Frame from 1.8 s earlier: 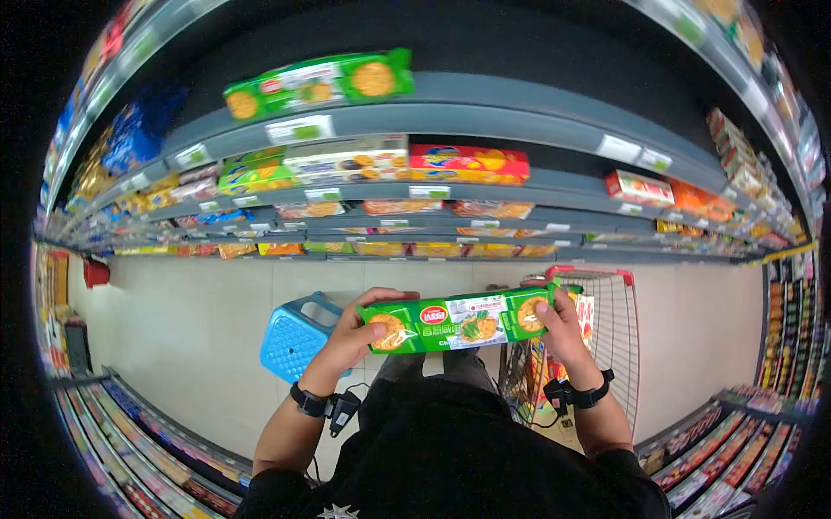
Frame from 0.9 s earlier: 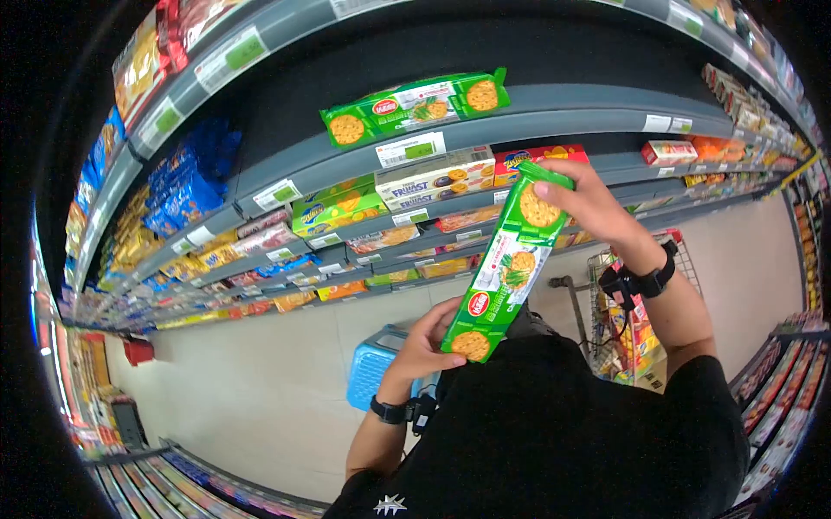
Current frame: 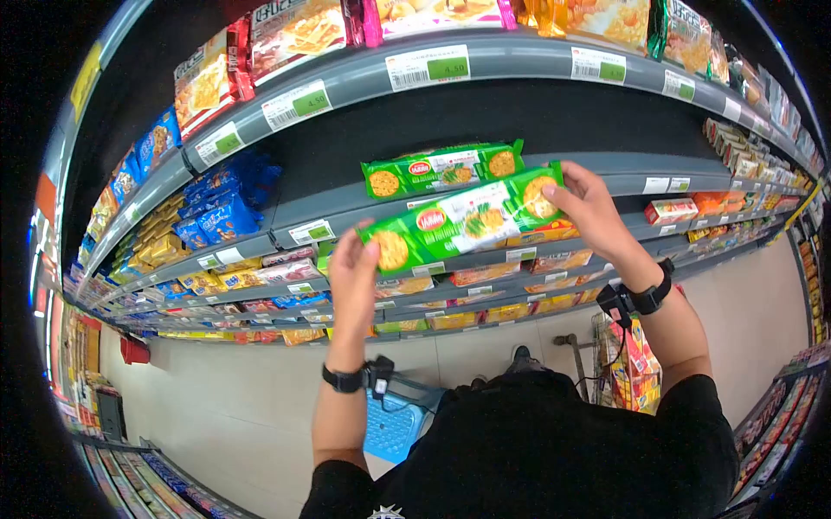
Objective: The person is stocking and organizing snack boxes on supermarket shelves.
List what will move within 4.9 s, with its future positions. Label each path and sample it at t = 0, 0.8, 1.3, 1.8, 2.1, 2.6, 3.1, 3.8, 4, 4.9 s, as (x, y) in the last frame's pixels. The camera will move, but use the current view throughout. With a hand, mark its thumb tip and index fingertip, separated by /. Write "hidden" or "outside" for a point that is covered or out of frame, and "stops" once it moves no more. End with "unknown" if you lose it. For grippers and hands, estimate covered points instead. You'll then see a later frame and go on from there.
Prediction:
green cracker packet: (462, 221) (438, 138) (456, 153) (456, 155) (455, 151) (455, 152) (472, 107) stops
pink snack box: hidden hidden hidden hidden hidden hidden (663, 319) (640, 332) (641, 329) (676, 359)
left hand: (372, 242)/(369, 222) (375, 141)/(376, 133) (371, 146)/(383, 158) (372, 159)/(376, 166) (375, 154)/(376, 162) (375, 151)/(375, 159) (481, 240)/(477, 237) (559, 374)/(554, 373) (562, 386)/(556, 386) (572, 385)/(566, 385)
right hand: (544, 188)/(537, 177) (502, 123)/(499, 108) (510, 136)/(506, 131) (503, 149)/(500, 142) (504, 145)/(501, 136) (569, 187)/(564, 169) (704, 317)/(705, 311) (664, 352)/(674, 344) (667, 350)/(675, 337) (665, 339)/(672, 327)

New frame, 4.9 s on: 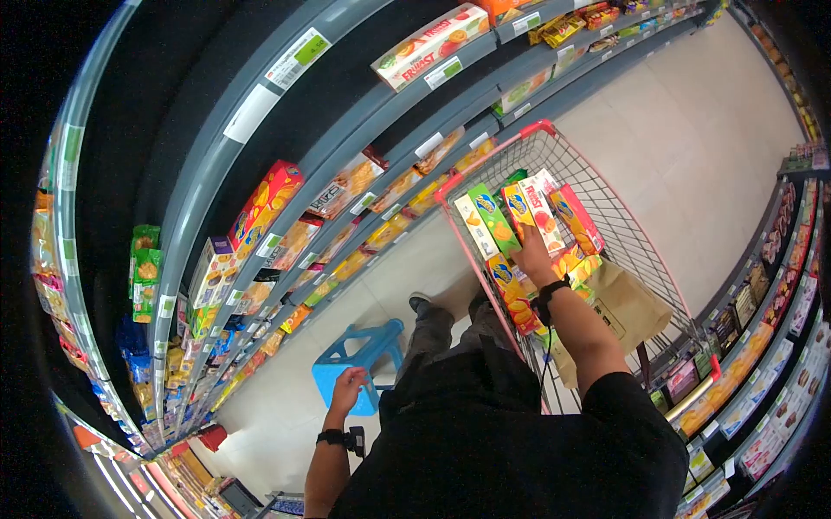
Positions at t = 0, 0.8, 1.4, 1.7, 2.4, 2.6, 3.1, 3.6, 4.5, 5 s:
cream Cookico box: (475, 226) (475, 226) (495, 218) (513, 217) (497, 252) (460, 296) (397, 343) (324, 364) (311, 312) (344, 249)
left hand: (362, 374)/(365, 371) (368, 407)/(371, 405) (368, 403)/(372, 401) (369, 397)/(372, 395) (377, 314)/(382, 296) (367, 330)/(370, 301) (325, 378)/(321, 357) (275, 395)/(272, 380) (244, 321)/(255, 309) (265, 294)/(278, 270)
right hand: (514, 248)/(523, 224) (484, 259)/(482, 234) (510, 244)/(510, 219) (519, 225)/(528, 215) (551, 260)/(537, 249) (499, 299)/(486, 289) (391, 337)/(385, 327) (285, 364)/(290, 355) (273, 315)/(283, 298) (336, 187)/(325, 190)

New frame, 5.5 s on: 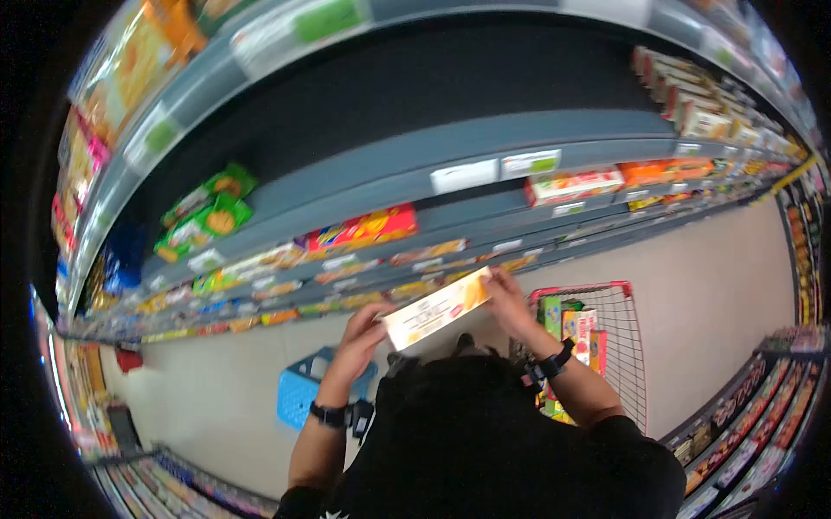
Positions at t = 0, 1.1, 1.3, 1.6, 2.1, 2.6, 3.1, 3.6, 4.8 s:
cream Cookico box: (438, 310) (284, 353) (262, 350) (212, 326) (140, 299) (143, 284) (141, 276) (154, 261) (154, 261)
left hand: (382, 328)/(389, 311) (241, 343)/(254, 337) (218, 343)/(228, 335) (181, 325)/(186, 315) (126, 308)/(126, 298) (135, 296)/(129, 287) (138, 287)/(131, 279) (192, 291)/(181, 281) outside/(613, 484)
right hand: (485, 279)/(481, 278) (312, 324)/(313, 329) (292, 326)/(294, 330) (237, 331)/(240, 321) (154, 326)/(143, 289) (157, 308)/(149, 273) (154, 307)/(149, 271) (298, 317)/(305, 300) (530, 355)/(533, 361)

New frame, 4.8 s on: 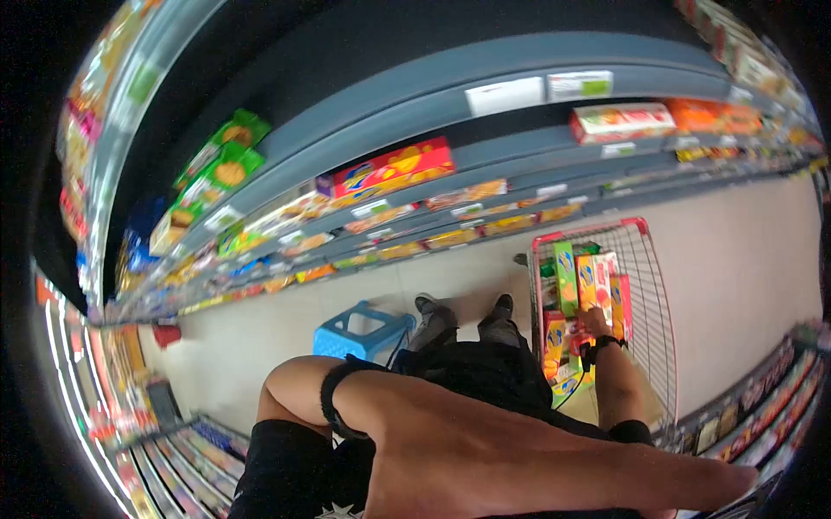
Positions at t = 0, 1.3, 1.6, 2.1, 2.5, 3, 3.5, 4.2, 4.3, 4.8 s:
green Zecheese box: (566, 276) (567, 273) (578, 279) (539, 308) (418, 322) (333, 337) (308, 326) (281, 300) (277, 302) (252, 299)
left hand: outside/(702, 495) (463, 338)/(479, 314) (466, 318)/(481, 303) (462, 306)/(471, 274) (357, 325)/(372, 311) (262, 339)/(279, 327) (238, 328)/(254, 318) (243, 319)/(251, 301) (240, 321)/(249, 303) (219, 315)/(223, 305)
right hand: (575, 309)/(578, 315) (561, 309)/(571, 310) (591, 299)/(594, 299) (597, 321)/(590, 295) (473, 290)/(467, 289) (351, 298)/(349, 303) (320, 286)/(322, 291) (278, 296)/(288, 269) (274, 298)/(282, 270) (252, 304)/(246, 284)

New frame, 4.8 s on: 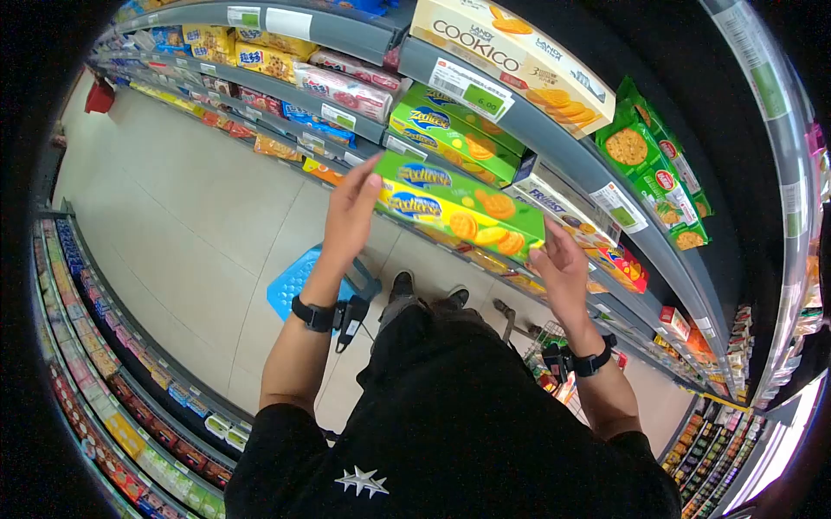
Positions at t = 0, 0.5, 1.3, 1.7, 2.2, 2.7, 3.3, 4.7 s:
green Zecheese box: (458, 209) (448, 136) (465, 131) (469, 128) hidden hidden hidden hidden
left hand: (377, 176)/(385, 160) (367, 93)/(374, 81) (409, 95)/(405, 86) (412, 93)/(409, 80) (442, 100)/(441, 81) (538, 225)/(540, 224) (611, 321)/(613, 320) unknown
right hand: (531, 253)/(542, 216) (515, 193)/(524, 160) (512, 176)/(539, 156) (513, 176)/(538, 153) (559, 200)/(571, 174) (572, 348)/(572, 345) (597, 404)/(591, 405) (598, 382)/(598, 384)

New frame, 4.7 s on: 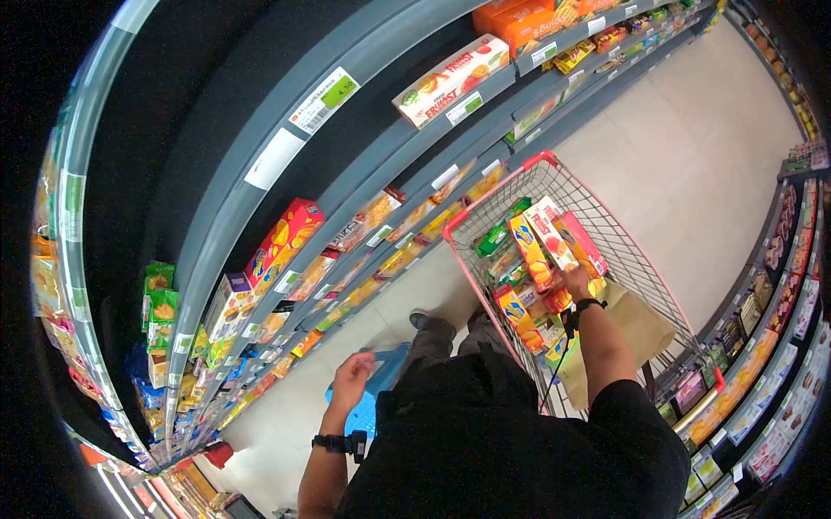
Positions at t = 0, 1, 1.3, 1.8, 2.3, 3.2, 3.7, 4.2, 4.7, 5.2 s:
white and red Fruiast box: (552, 237) (553, 248) (533, 245) (429, 299) (431, 334) (463, 325) (480, 293) (483, 155) (442, 47) (444, 38)
right hand: (560, 268)/(574, 261) (563, 279)/(571, 283) (549, 306)/(562, 290) (418, 375)/(420, 335) (399, 342)/(396, 333) (453, 304)/(439, 306) (545, 267)/(523, 270) (595, 223)/(586, 214) (594, 250)/(584, 247) (598, 253)/(587, 249)

